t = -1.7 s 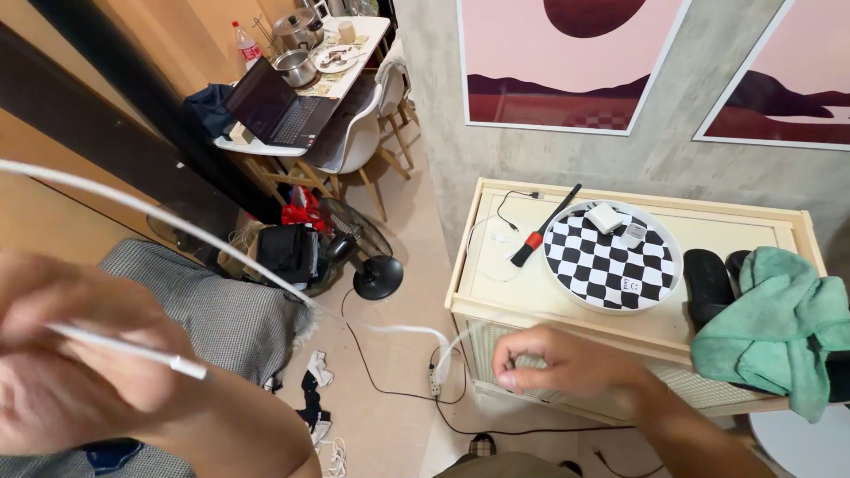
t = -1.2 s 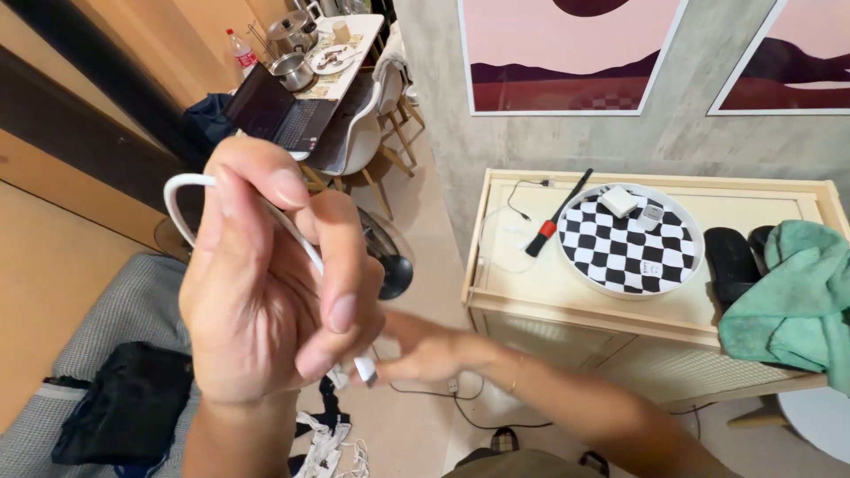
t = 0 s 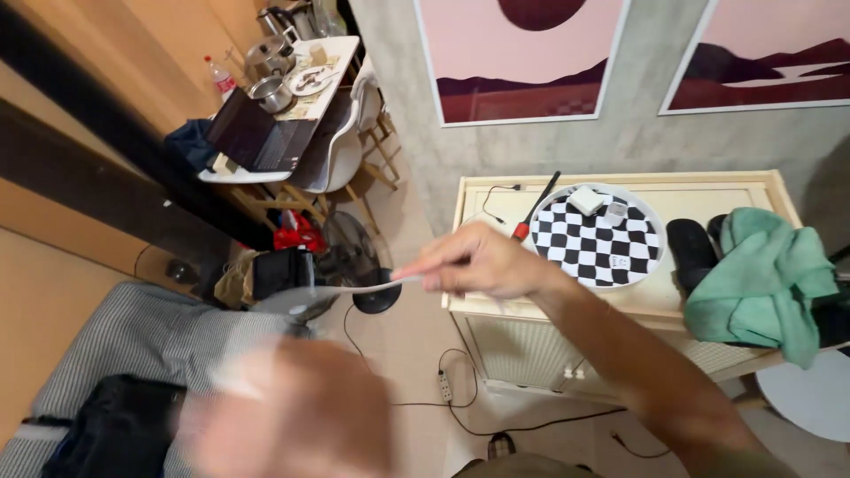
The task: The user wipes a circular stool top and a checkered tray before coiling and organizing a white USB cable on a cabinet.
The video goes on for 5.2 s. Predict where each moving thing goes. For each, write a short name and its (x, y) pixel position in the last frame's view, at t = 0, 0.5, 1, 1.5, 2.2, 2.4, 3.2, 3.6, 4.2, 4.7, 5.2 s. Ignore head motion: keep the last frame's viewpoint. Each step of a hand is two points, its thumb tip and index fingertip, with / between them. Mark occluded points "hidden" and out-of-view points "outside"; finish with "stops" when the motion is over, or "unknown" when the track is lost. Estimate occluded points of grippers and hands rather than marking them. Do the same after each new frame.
white USB cable: (348, 288) (534, 349) (552, 331) (503, 276) (526, 323) (514, 320) (545, 234) (577, 232) (563, 243) stops
short black cable: (490, 199) (490, 199) (490, 199) (490, 199) (490, 199) (490, 199) (490, 199) (490, 199) (514, 196) (498, 197) (602, 206)
right hand: (429, 289)/(406, 275) (526, 306)/(489, 278) (552, 355)/(523, 333) (534, 320)/(519, 318) (547, 329)/(529, 318) (536, 335)/(516, 334) (561, 307)/(562, 287) (584, 265)/(577, 255) (572, 265)/(580, 250) (593, 259)/(599, 246) (605, 235)/(606, 225)

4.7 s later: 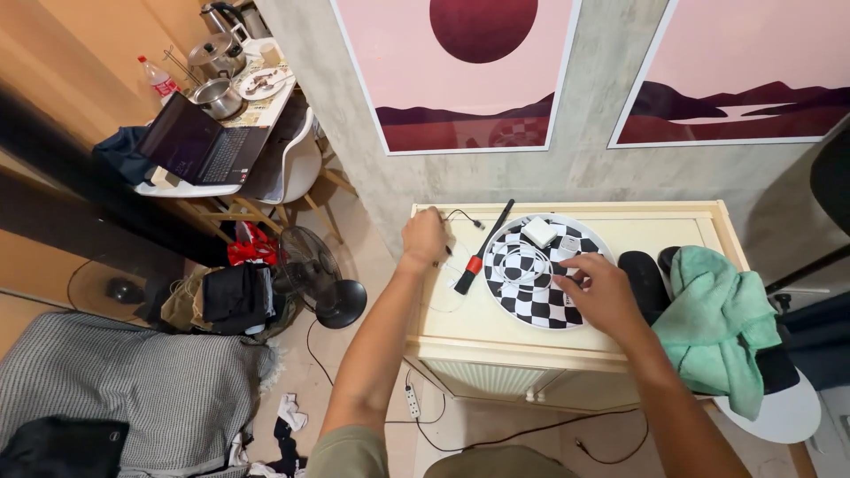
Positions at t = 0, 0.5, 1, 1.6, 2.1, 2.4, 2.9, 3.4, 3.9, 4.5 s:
white USB cable: (436, 287) (436, 287) (436, 287) (436, 274) (424, 281) (366, 316) (447, 380) (502, 367) (540, 324) (553, 292)
short black cable: (456, 215) (553, 241) hidden hidden hidden hidden hidden hidden hidden hidden
left hand: (443, 231)/(439, 225) (542, 240)/(540, 237) (513, 251)/(520, 246) (425, 249)/(429, 245) (425, 274)/(438, 285) (310, 252)/(328, 255) (416, 326)/(435, 320) (474, 341)/(488, 372) (510, 312)/(527, 317) (541, 280)/(539, 277)
right hand: (555, 280)/(561, 265) (568, 255)/(569, 243) (587, 265)/(595, 256) (546, 269)/(552, 257) (447, 215)/(435, 221) (452, 325)/(437, 328) (485, 396)/(471, 389) (516, 357)/(496, 348) (557, 332)/(542, 314) (564, 297)/(576, 297)

